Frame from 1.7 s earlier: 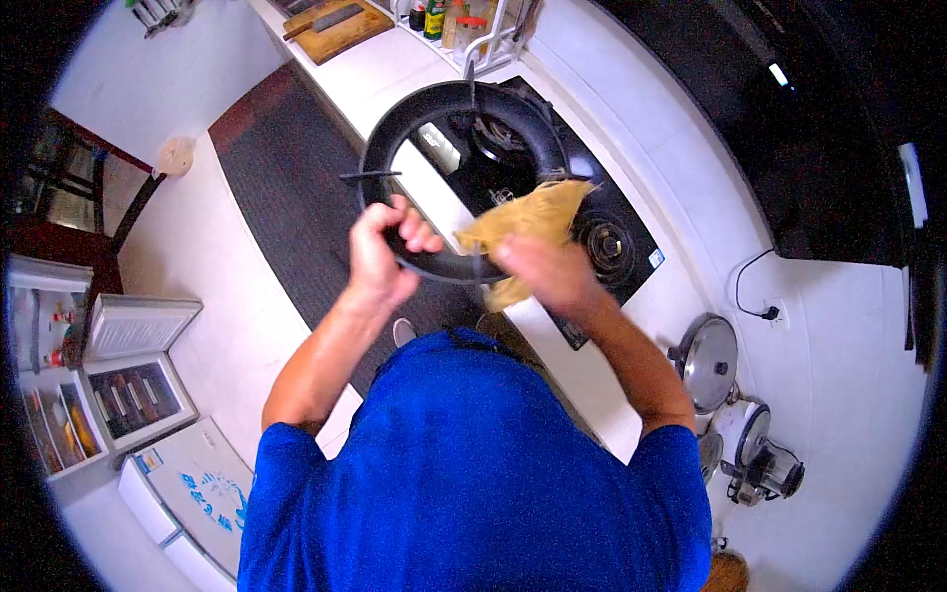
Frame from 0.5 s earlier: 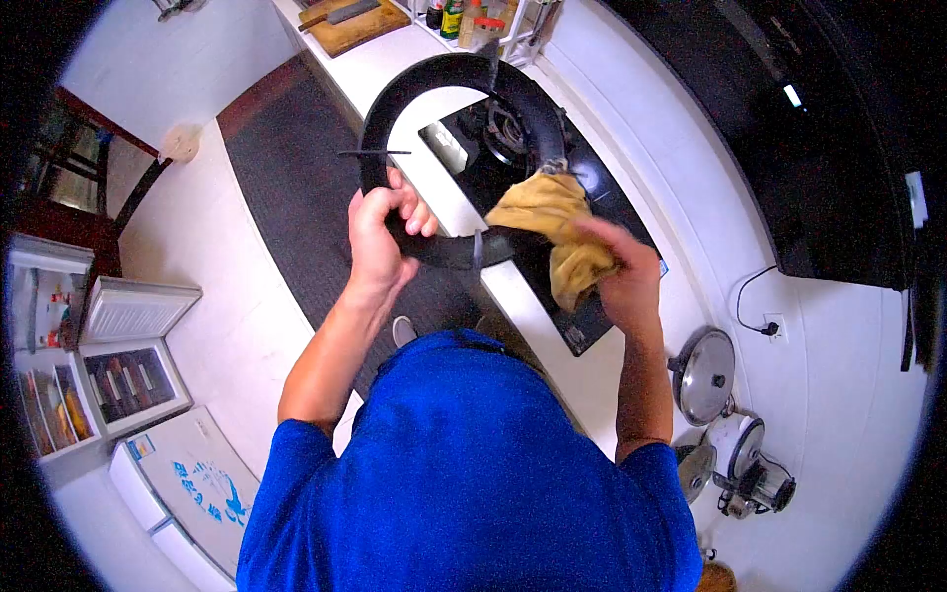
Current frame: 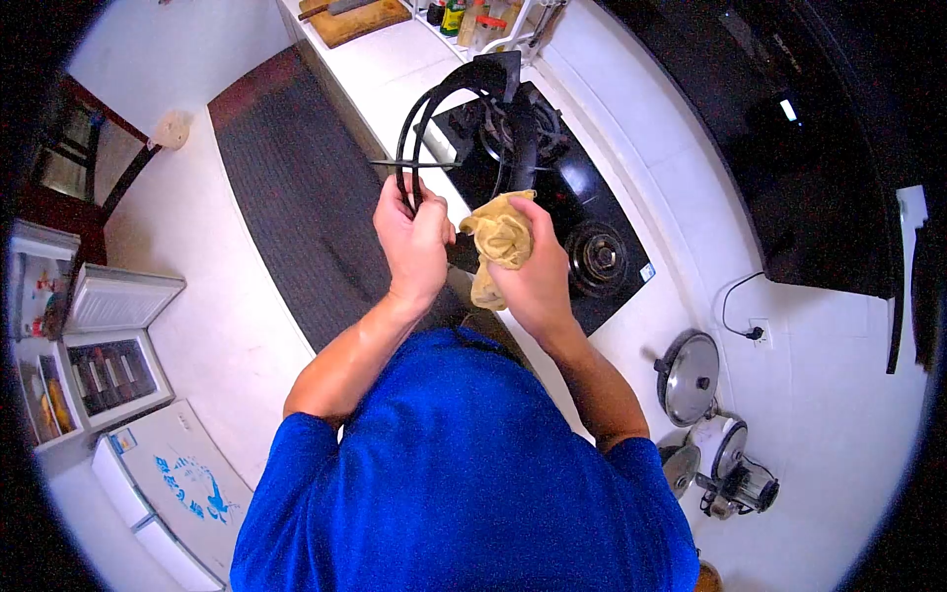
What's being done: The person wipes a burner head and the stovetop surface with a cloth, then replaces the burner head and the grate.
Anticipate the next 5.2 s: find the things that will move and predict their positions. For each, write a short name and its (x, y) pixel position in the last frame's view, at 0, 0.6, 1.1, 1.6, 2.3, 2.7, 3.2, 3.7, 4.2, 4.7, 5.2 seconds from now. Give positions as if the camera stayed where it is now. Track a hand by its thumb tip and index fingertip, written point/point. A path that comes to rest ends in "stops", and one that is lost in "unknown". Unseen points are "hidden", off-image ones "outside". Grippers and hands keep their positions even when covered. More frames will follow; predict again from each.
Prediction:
black ring-shaped stove grate: (466, 160) (482, 191) (482, 181) (468, 173) (497, 194) (487, 203) (480, 199) (474, 176) (484, 181) (486, 190) (524, 137)
yellow cloth: (499, 240) (548, 208) (494, 246) (538, 220) (502, 248) (483, 264) (575, 188) (578, 232) (541, 235) (528, 251) (561, 203)
left hand: (436, 197)/(430, 196) (447, 211)/(445, 212) (455, 209)/(446, 212) (433, 191)/(428, 193) (446, 174)/(438, 182) (434, 182)/(426, 190) (423, 180)/(417, 189) (420, 173)/(417, 180) (422, 178)/(420, 185) (420, 191)/(418, 199) (373, 130)/(448, 136)
right hand: (491, 255)/(516, 199) (564, 178)/(586, 160) (498, 265)/(501, 221) (546, 217)/(568, 196) (507, 251)/(500, 224) (488, 282)/(464, 260) (584, 189)/(598, 145) (561, 240)/(575, 204) (514, 275)/(501, 253) (501, 299)/(493, 278) (534, 234)/(529, 204)

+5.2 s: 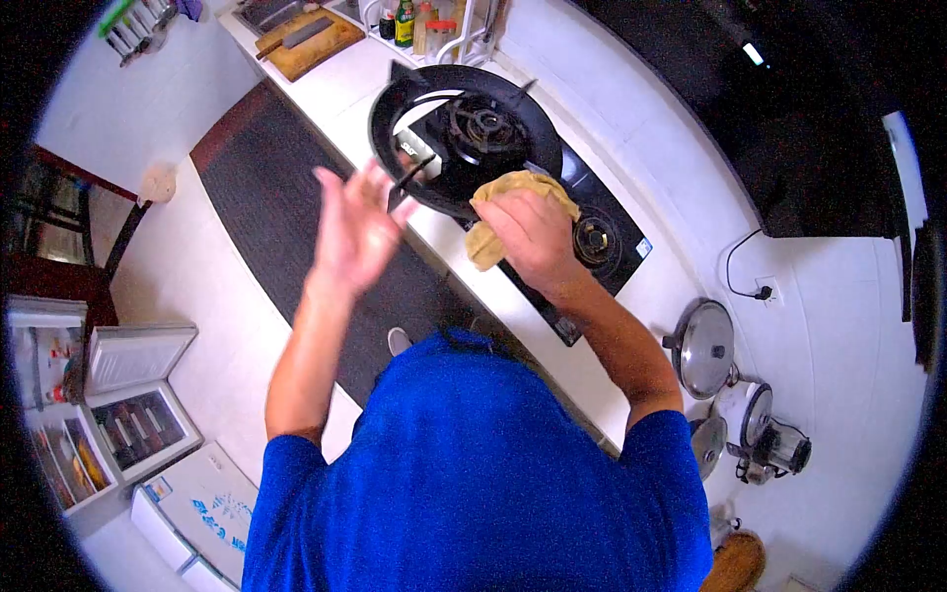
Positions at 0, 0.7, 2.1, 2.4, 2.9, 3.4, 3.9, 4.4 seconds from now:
black ring-shaped stove grate: (465, 142) (414, 153) (435, 173) (426, 178) (431, 184) (435, 176) (414, 173) (419, 176)
yellow cloth: (515, 201) (587, 222) (483, 238) (513, 241) (562, 258) (500, 255) (484, 248) (489, 242)
left hand: (317, 168)/(394, 157) (394, 203)/(386, 194) (408, 200)/(405, 194) (395, 200)/(392, 197) (398, 201)/(390, 198) (426, 211)/(414, 208) (401, 201)/(392, 200) (407, 204)/(397, 200)
right hand: (493, 238)/(481, 209) (628, 198)/(629, 180) (485, 249)/(472, 228) (528, 232)/(516, 211) (560, 239)/(539, 226) (469, 271)/(474, 251) (497, 236)/(483, 218) (469, 261)/(466, 238)

